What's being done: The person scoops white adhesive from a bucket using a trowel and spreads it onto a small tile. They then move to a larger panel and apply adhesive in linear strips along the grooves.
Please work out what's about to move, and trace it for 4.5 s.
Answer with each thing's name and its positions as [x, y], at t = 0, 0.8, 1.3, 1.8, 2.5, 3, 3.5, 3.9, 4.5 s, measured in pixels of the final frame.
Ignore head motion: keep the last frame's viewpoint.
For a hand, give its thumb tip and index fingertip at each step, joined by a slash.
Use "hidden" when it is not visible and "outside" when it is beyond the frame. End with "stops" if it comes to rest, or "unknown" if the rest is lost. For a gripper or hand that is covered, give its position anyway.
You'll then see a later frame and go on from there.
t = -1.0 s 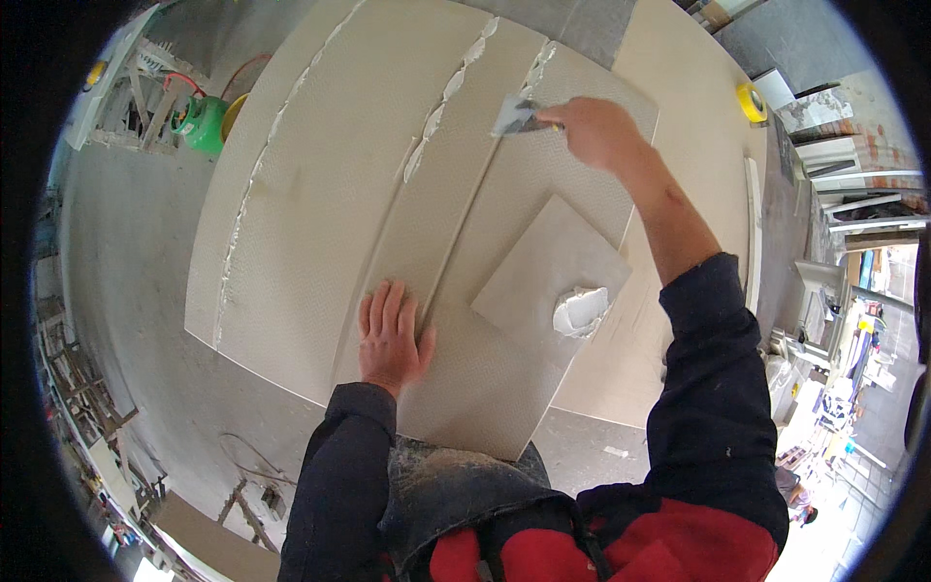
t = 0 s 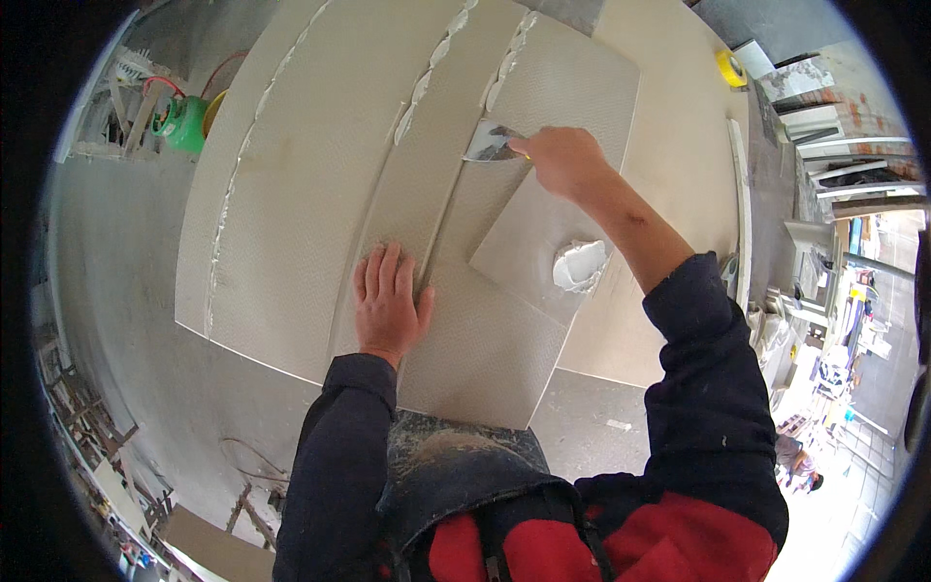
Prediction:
metal putty knife with black and yellow handle: [503, 143] [557, 18] [528, 70] [475, 217] [513, 80] outside [470, 37] [429, 117] [436, 194]
left hand: [425, 290]/[408, 259] [429, 301]/[410, 268] [434, 301]/[413, 268] [432, 295]/[412, 261] [441, 288]/[422, 255] [433, 308]/[414, 274] [436, 307]/[418, 274] [431, 306]/[421, 270] [324, 328]/[315, 298]
right hand: [546, 158]/[518, 148] [571, 32]/[571, 35] [551, 86]/[551, 81] [501, 239]/[500, 225] [520, 113]/[523, 104] [509, 7]/[507, 2] [498, 51]/[493, 45] [459, 137]/[456, 124] [465, 226]/[456, 201]

